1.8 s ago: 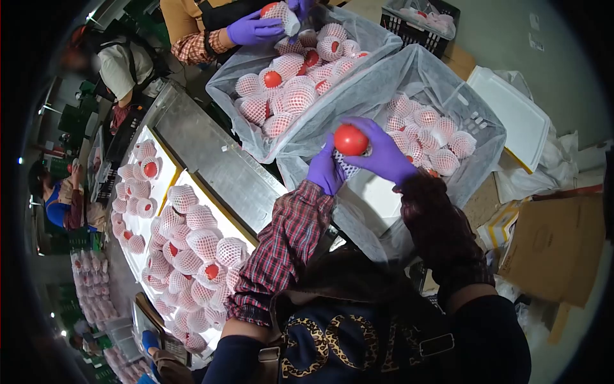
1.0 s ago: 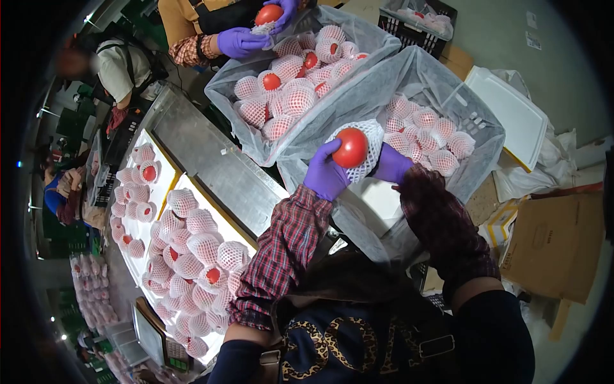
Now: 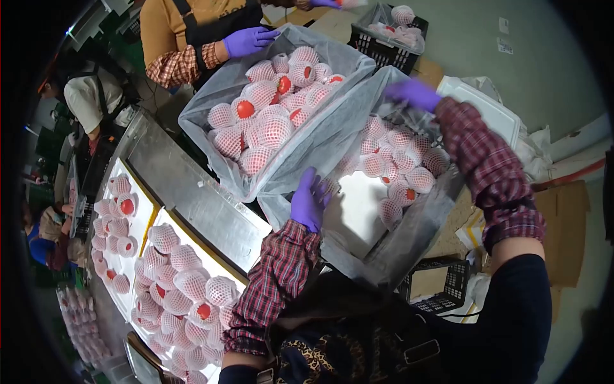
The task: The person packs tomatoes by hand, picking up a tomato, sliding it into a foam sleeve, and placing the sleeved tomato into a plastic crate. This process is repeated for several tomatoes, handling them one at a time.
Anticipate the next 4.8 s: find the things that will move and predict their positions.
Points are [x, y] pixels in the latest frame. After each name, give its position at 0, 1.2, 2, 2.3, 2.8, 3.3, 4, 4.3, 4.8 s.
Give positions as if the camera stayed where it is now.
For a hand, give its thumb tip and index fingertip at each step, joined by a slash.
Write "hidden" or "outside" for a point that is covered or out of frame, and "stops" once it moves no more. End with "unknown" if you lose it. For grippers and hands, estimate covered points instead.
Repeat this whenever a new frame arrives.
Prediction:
red tomato: hidden [329, 164] [326, 171] [326, 174] [353, 151] [335, 167] [340, 151] [326, 169] [328, 175]
white foam net sleeve: hidden [329, 162] [337, 185] [319, 186] [326, 166] [325, 176] [317, 171] [331, 182] [341, 166]
left hand: [310, 174]/[315, 170] [327, 174]/[317, 162] [306, 165]/[327, 164] [312, 167]/[325, 161] [326, 186]/[311, 169] [328, 172]/[328, 160] [308, 166]/[312, 161] [319, 166]/[327, 160] [319, 172]/[323, 159]
right hand: [390, 92]/[384, 93] [341, 162]/[344, 147] [346, 159]/[346, 138] [328, 195]/[325, 156] [359, 142]/[348, 137] [350, 149]/[343, 154] [352, 143]/[338, 152] [342, 158]/[334, 156] [354, 149]/[350, 142]

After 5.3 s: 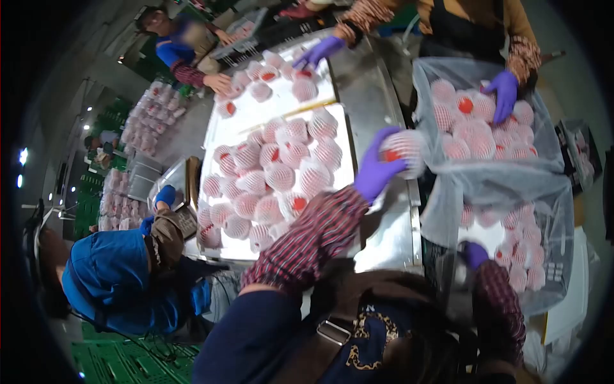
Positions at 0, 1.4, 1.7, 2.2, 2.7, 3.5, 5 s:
red tomato: [401, 155] [256, 168] stops
white foam net sleeve: [405, 155] [256, 166] stops
red tomato: hidden [491, 204] [488, 203] [493, 199] [492, 219] [500, 205] [495, 206]
white foam net sleeve: hidden [491, 203] [488, 202] [496, 201] [503, 217] [488, 201] [499, 207]
left hand: [406, 164]/[400, 132] [497, 192]/[502, 196] [490, 187]/[496, 190] [508, 207]/[504, 188] [505, 210]/[510, 214] [507, 229]/[513, 213] [499, 216]/[497, 186]
right hand: [456, 253]/[460, 245] [488, 217]/[504, 195] [496, 216]/[505, 201] [524, 215]/[517, 209] [514, 218]/[518, 210] [523, 211]/[515, 203] [516, 223]/[514, 219]

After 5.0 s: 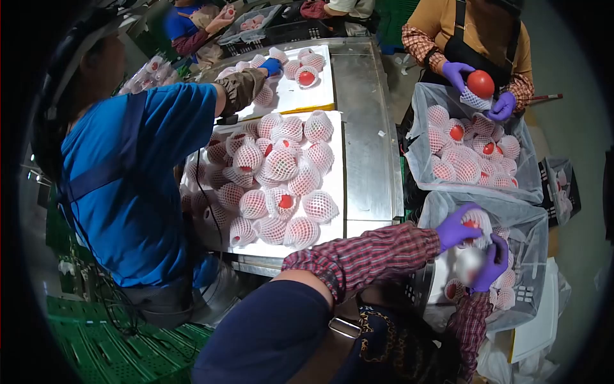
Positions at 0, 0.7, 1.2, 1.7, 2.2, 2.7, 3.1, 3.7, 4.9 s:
red tomato: [474, 227] [319, 127] stops
white foam net sleeve: [477, 228] [319, 127] stops
white foam net sleeve: hidden hidden hidden [484, 236] [488, 241] [470, 245] [481, 214] [486, 220] [483, 227]
left hand: [478, 235]/[478, 208] [350, 145]/[339, 120] [481, 242]/[484, 236] [481, 225]/[474, 226] [477, 219]/[480, 225] [476, 210]/[483, 220] [485, 247]/[487, 223] [483, 261]/[491, 231] [491, 241]/[494, 227]
right hand: [493, 243]/[491, 239] [490, 269]/[505, 256] [483, 270]/[494, 263] [469, 248]/[495, 223] [486, 228]/[481, 226] [476, 242]/[498, 222] [507, 236]/[486, 230] [502, 237]/[500, 232] [507, 235]/[497, 229]

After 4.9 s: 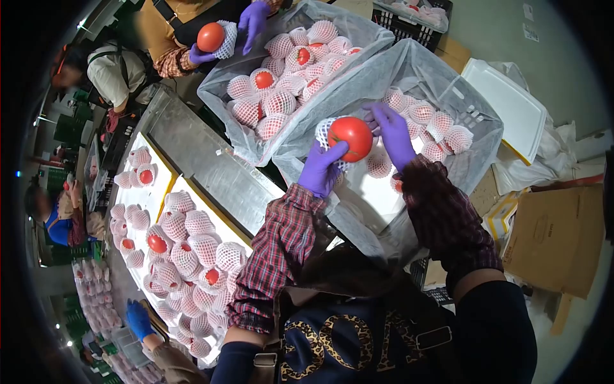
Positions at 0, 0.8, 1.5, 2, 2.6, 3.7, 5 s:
red tomato: [350, 138] [205, 144] hidden hidden hidden hidden hidden
white foam net sleeve: [328, 139] [205, 139] hidden hidden hidden hidden hidden
red tomato: hidden hidden [349, 142] [340, 139] [342, 135] [338, 138] [320, 139]
white foam net sleeve: hidden hidden [349, 142] [349, 132] [346, 158] [358, 143] [319, 131]
left hand: [346, 143]/[345, 123] [194, 146]/[204, 132] [211, 151]/[229, 141] [345, 137]/[341, 124] [319, 128]/[347, 129] [323, 133]/[347, 124] [294, 170]/[293, 151]
right hand: [373, 109]/[360, 113] [369, 176]/[370, 152] [353, 152]/[351, 131] [361, 120]/[357, 115] [343, 154]/[344, 113] [362, 134]/[356, 123] [337, 143]/[340, 109]

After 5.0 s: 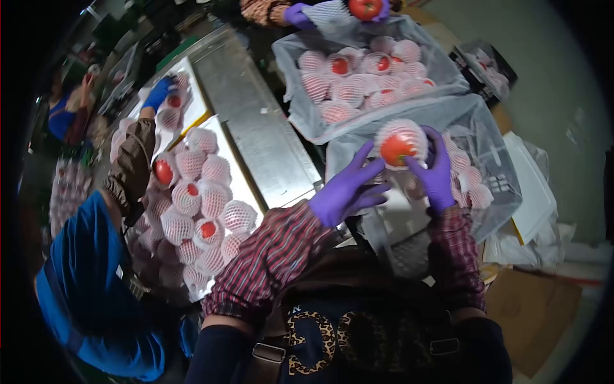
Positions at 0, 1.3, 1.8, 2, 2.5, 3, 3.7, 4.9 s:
red tomato: [400, 147] [430, 152] [518, 69] hidden hidden hidden hidden hidden
white foam net sleeve: [402, 140] [428, 157] [518, 69] hidden hidden hidden hidden hidden
red tomato: hidden hidden [430, 194] [430, 194] [418, 157] [417, 153] [435, 144] [399, 145]
white foam net sleeve: hidden hidden [430, 194] [430, 194] [421, 159] [429, 156] [399, 153] [403, 143]
left hand: [375, 163]/[367, 145] [391, 134]/[397, 145] [384, 135]/[389, 141] [386, 136]/[390, 141] [410, 145]/[410, 151] [402, 134]/[414, 143] [394, 139]/[397, 134] [400, 145]/[388, 124]
right hand: [409, 157]/[421, 130] [434, 153]/[425, 144] [473, 96]/[465, 102] [427, 184]/[430, 176] [418, 176]/[425, 137] [433, 145]/[427, 138] [443, 141]/[430, 134] [435, 143]/[433, 134]

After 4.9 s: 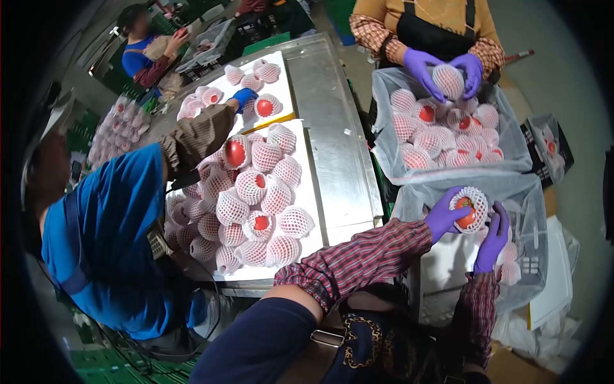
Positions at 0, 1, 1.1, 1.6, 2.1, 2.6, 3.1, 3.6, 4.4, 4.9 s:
red tomato: [466, 210] [248, 91] [248, 91] [248, 91] hidden hidden hidden hidden hidden hidden
white foam net sleeve: [470, 209] [250, 93] [250, 93] [250, 93] hidden hidden hidden hidden hidden hidden
red tomato: hidden hidden hidden hidden [481, 209] [476, 210] [480, 220] [480, 212] [579, 168] [574, 166]
white foam net sleeve: hidden hidden hidden hidden [482, 211] [480, 210] [488, 218] [484, 213] [579, 170] [573, 166]
left hand: [466, 209]/[460, 186] [459, 174]/[467, 172] [488, 226]/[497, 215] [466, 194]/[469, 197] [478, 194]/[484, 208] [480, 211]/[478, 194] [481, 211]/[484, 209] [483, 209]/[483, 206] [469, 199]/[469, 203] [472, 201]/[472, 207]
right hand: [493, 215]/[494, 206] [499, 236]/[507, 228] [494, 243]/[504, 232] [493, 252]/[510, 228] [478, 225]/[495, 200] [494, 214]/[495, 207] [507, 213]/[501, 208] [495, 212]/[497, 203] [580, 184]/[582, 184] [496, 235]/[506, 223]

